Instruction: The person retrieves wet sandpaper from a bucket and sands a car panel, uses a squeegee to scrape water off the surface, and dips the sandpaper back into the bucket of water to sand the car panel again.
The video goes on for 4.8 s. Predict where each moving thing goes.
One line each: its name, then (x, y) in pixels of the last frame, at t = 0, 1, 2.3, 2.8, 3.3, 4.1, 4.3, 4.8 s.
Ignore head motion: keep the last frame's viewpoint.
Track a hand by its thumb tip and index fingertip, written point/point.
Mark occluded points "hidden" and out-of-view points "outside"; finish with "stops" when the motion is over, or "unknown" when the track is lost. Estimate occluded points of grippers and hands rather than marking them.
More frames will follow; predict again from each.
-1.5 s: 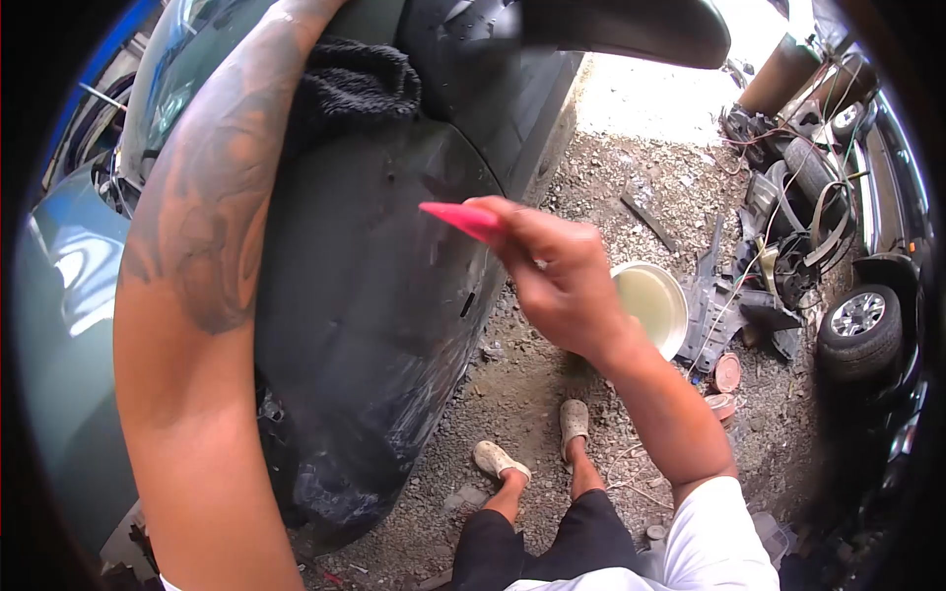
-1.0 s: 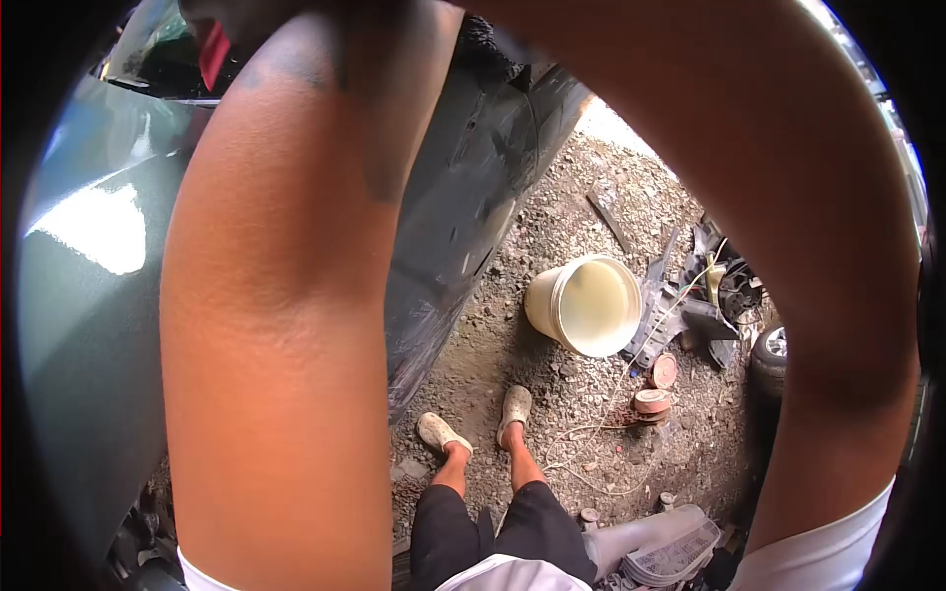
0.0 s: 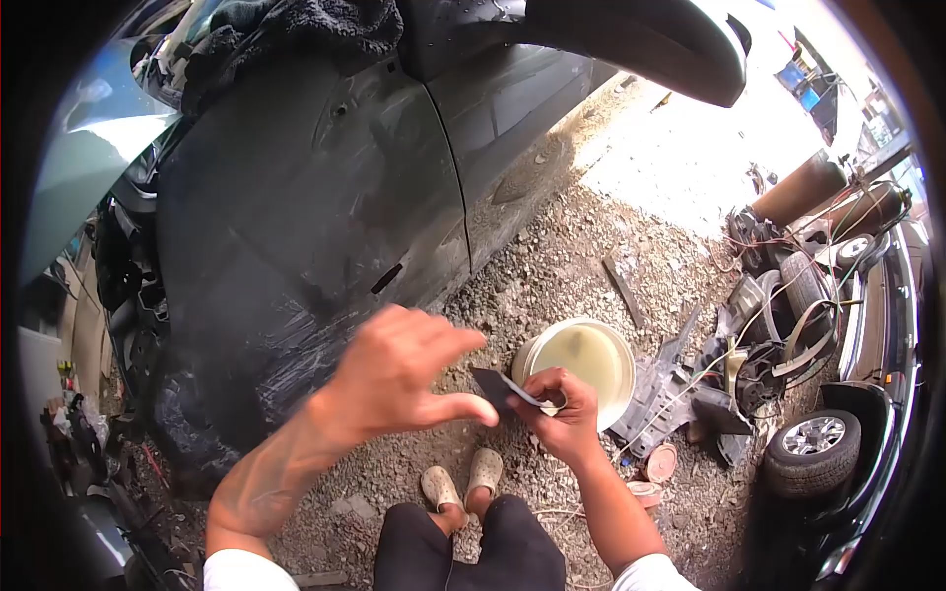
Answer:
dark sandpaper sheet: (501, 390) (556, 369) hidden (456, 148) (483, 151) (502, 80) (488, 106) (476, 99)
left hand: (494, 404)/(472, 346) (155, 272)/(143, 215) unknown
right hand: (518, 401)/(530, 395) (548, 378)/(560, 365) unknown

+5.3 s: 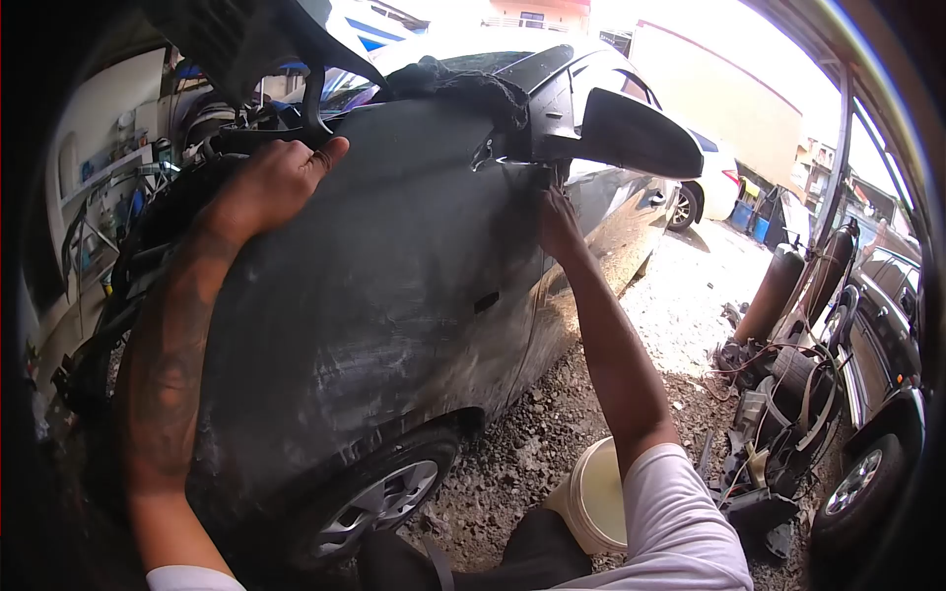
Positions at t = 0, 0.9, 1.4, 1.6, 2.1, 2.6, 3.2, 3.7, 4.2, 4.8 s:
dark sandpaper sheet: (556, 177) (557, 174) (556, 177) (551, 180) (557, 179) (555, 179) (556, 175) (553, 178) (558, 187) (563, 197)
left hand: (323, 159)/(319, 155) (328, 121)/(308, 157) (318, 156)/(340, 125) (329, 143)/(326, 136) (325, 123)/(303, 157) (321, 150)/(304, 168) (316, 146)/(305, 160) stops
right hand: (539, 196)/(534, 185) (538, 200)/(537, 184) (541, 196)/(541, 173) (538, 199)/(538, 178) (541, 200)/(536, 184) (549, 192)/(544, 187) (549, 195)/(547, 164) (541, 198)/(535, 166) (545, 205)/(542, 175) (556, 207)/(550, 187)

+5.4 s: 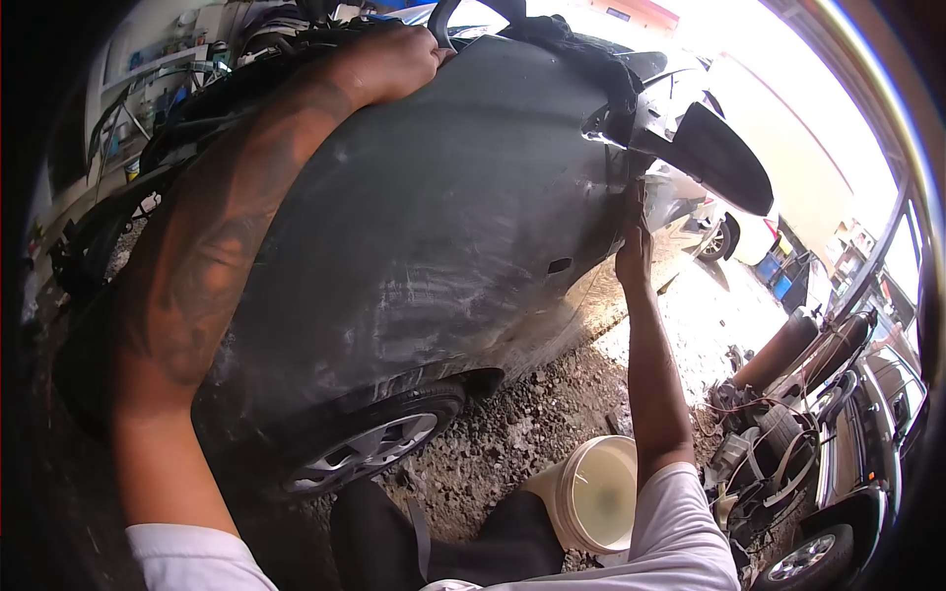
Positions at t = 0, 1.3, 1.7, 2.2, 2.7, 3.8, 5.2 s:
dark sandpaper sheet: (636, 207) (653, 217) (641, 210) (643, 191) (642, 193) (640, 193) (630, 196)
right hand: (635, 216)/(628, 191) (660, 187)/(655, 177) (636, 185)/(643, 179) (635, 159)/(642, 161) (635, 158)/(631, 165) (634, 156)/(632, 159) (633, 167)/(635, 173)

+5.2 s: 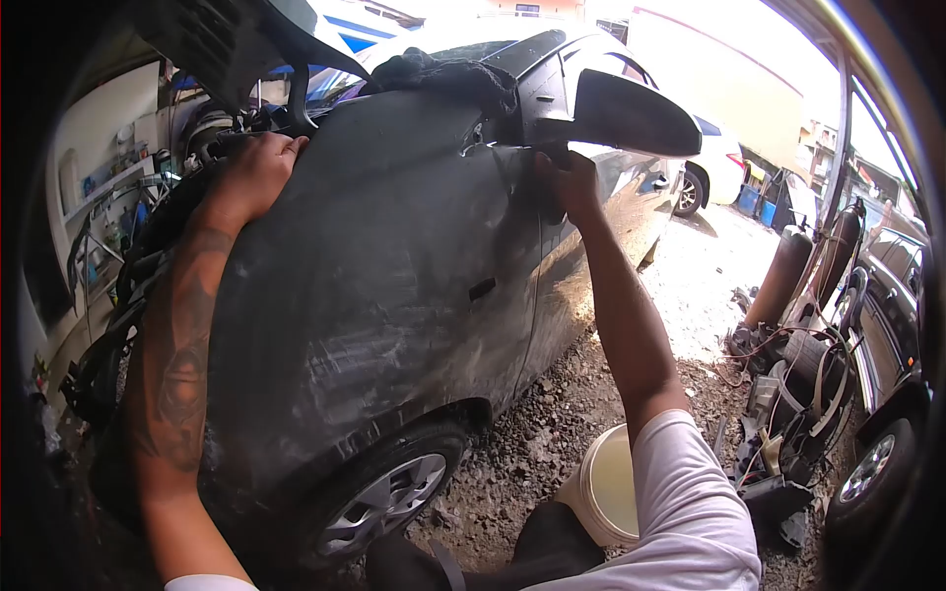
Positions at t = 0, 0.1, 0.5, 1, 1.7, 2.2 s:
dark sandpaper sheet: (548, 189) (549, 206) (553, 182) (553, 180) (559, 177) (622, 218)
right hand: (539, 161)/(547, 165) (539, 167)/(547, 168) (534, 157)/(540, 164) (534, 151)/(535, 154) (540, 148)/(541, 149) (620, 199)/(614, 205)

